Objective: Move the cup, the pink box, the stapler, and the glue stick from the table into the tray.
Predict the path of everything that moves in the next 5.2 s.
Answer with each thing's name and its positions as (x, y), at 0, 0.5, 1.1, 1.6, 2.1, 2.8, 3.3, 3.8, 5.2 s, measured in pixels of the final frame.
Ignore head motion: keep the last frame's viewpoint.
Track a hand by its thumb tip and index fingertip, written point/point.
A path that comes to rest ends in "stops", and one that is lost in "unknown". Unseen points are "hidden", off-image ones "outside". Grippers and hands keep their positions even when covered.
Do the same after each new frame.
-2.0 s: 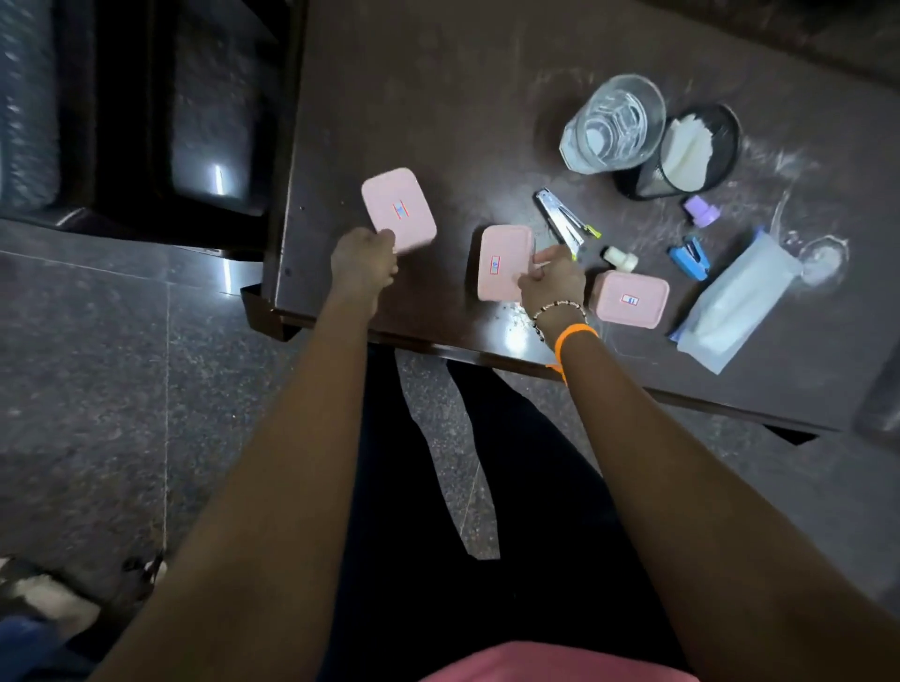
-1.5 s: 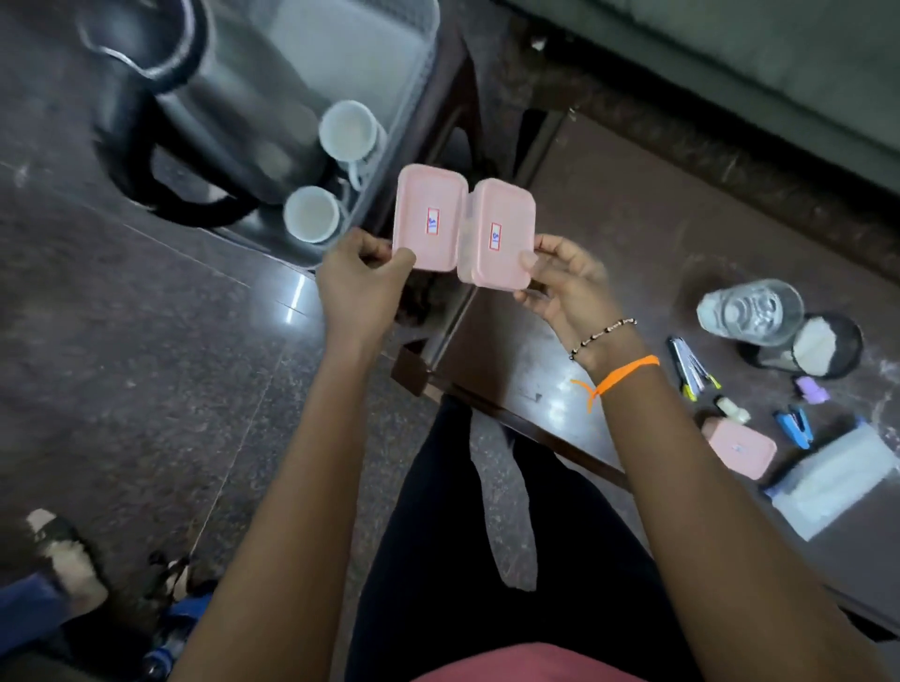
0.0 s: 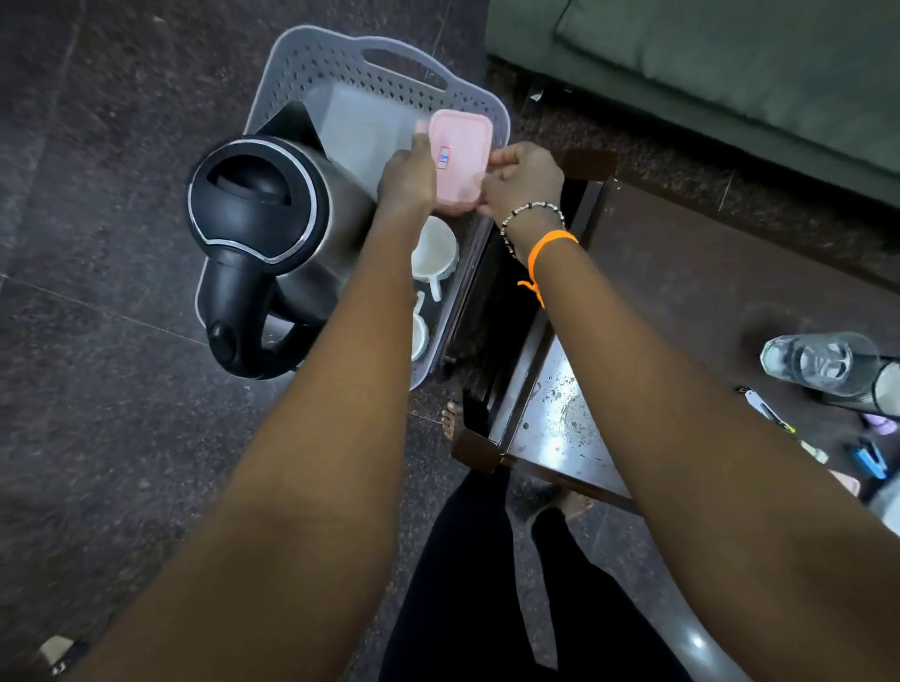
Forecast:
pink lidded box: (847, 482) (847, 482) (863, 500) (808, 495) (737, 503) (534, 336) (400, 85) (398, 129) (384, 170)
small white glue stick: (814, 451) (814, 451) (814, 451) (814, 451) (799, 449) (601, 350) (530, 230) (498, 105) hidden
left hand: (419, 132)/(433, 166) (509, 240)/(514, 219) (787, 467)/(788, 465) (792, 490)/(782, 471) (708, 505)/(704, 493) (502, 373)/(496, 328) (362, 106)/(361, 50) (394, 169)/(375, 135) (672, 407)/(683, 401)
right hand: (486, 182)/(479, 174) (567, 278)/(548, 262) (828, 501)/(811, 483) (846, 502)/(818, 474) (815, 471)/(785, 439) (605, 355)/(581, 339) (525, 252)/(514, 211) (506, 134)/(496, 83) (732, 429)/(714, 414)

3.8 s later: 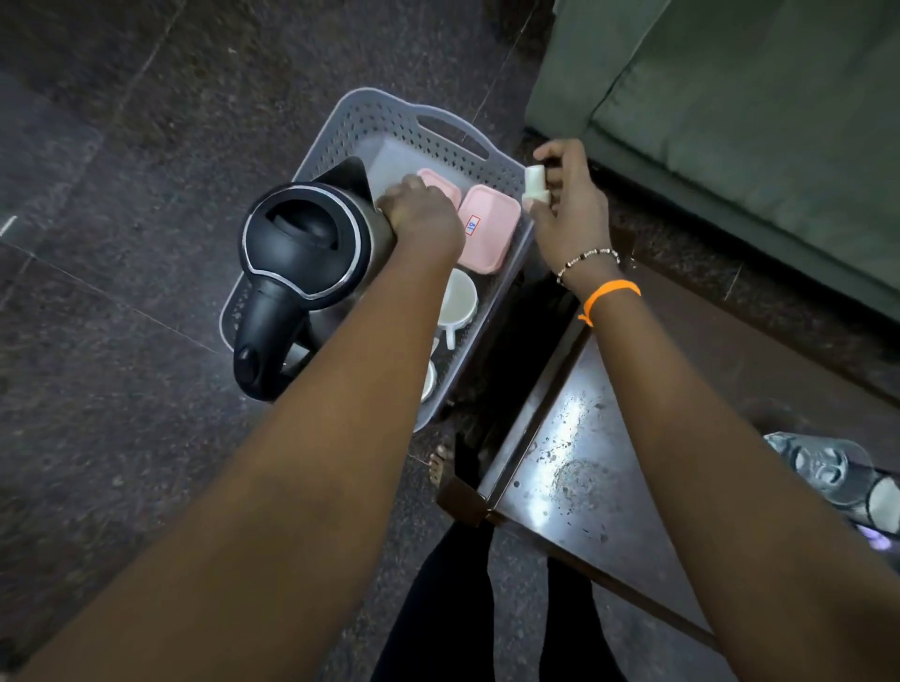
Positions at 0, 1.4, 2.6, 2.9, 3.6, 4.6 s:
pink lidded box: (440, 188) (425, 221) stops
silver and yellow stapler: (759, 512) (759, 512) (758, 541) (736, 506) (459, 173) (389, 187)
small blue stapler: (862, 572) (862, 572) (782, 551) (745, 521) (568, 329) (450, 164)
left hand: (431, 223)/(418, 190) (666, 490)/(678, 485) (754, 558)/(757, 551) (739, 547)/(739, 522) (445, 236)/(461, 185) (457, 293)/(432, 234)
right hand: (540, 210)/(536, 166) (724, 521)/(707, 502) (813, 588)/(783, 554) (765, 559)/(754, 545) (576, 356)/(561, 331) (474, 172)/(442, 165)

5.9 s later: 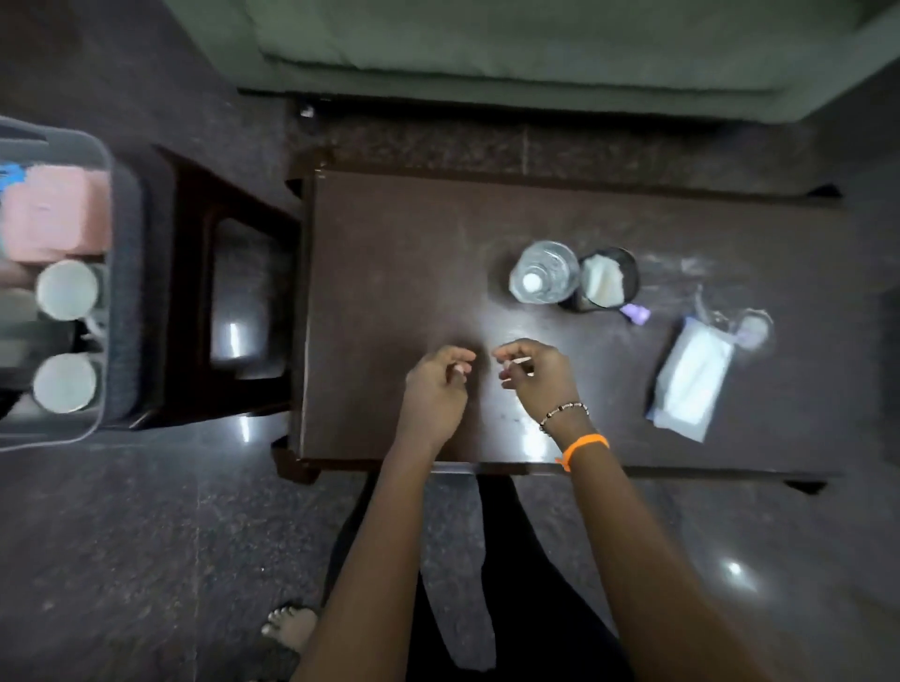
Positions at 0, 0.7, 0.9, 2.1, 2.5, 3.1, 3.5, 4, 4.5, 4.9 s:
small purple glue stick: (636, 314) (633, 309) (622, 341) outside outside stops
white plastic packet: (693, 377) (693, 377) (693, 377) hidden hidden hidden (697, 370) (658, 367) (535, 396) (387, 370)
left hand: (450, 370)/(472, 359) (582, 364)/(594, 360) (558, 366)/(571, 362) (26, 333)/(33, 314) (34, 332)/(34, 311) (382, 361)/(397, 348) (574, 390)/(585, 387) (598, 409)/(606, 409) (524, 384)/(518, 375) (359, 387)/(346, 377)
right hand: (514, 367)/(493, 359) (625, 340)/(616, 324) (623, 349)/(608, 338) outside (14, 222)/outside (448, 354)/(434, 344) (678, 389)/(691, 381) (668, 395)/(678, 394) (563, 415)/(566, 407) (437, 395)/(442, 359)

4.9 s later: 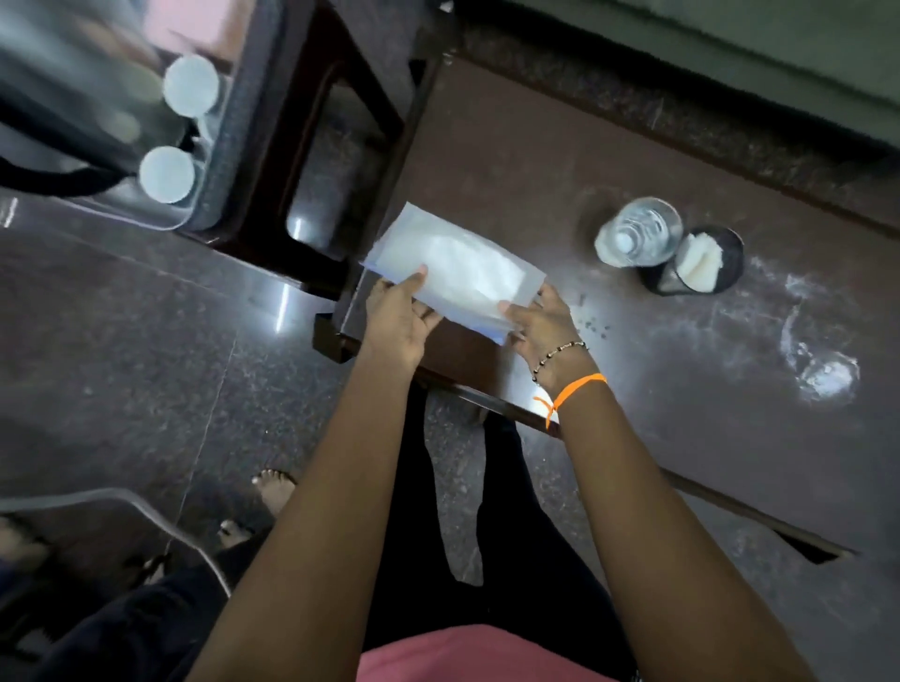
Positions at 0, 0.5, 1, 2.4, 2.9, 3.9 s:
white plastic packet: (454, 271) (241, 81) outside outside outside hidden
left hand: (428, 272)/(415, 262) (105, 118)/(165, 107) (125, 97)/(144, 90) (162, 106)/(158, 98) (384, 247)/(398, 245) (645, 265)/(643, 233)
right hand: (497, 308)/(512, 280) (328, 137)/(316, 97) outside outside (499, 251)/(492, 242) (721, 303)/(730, 281)

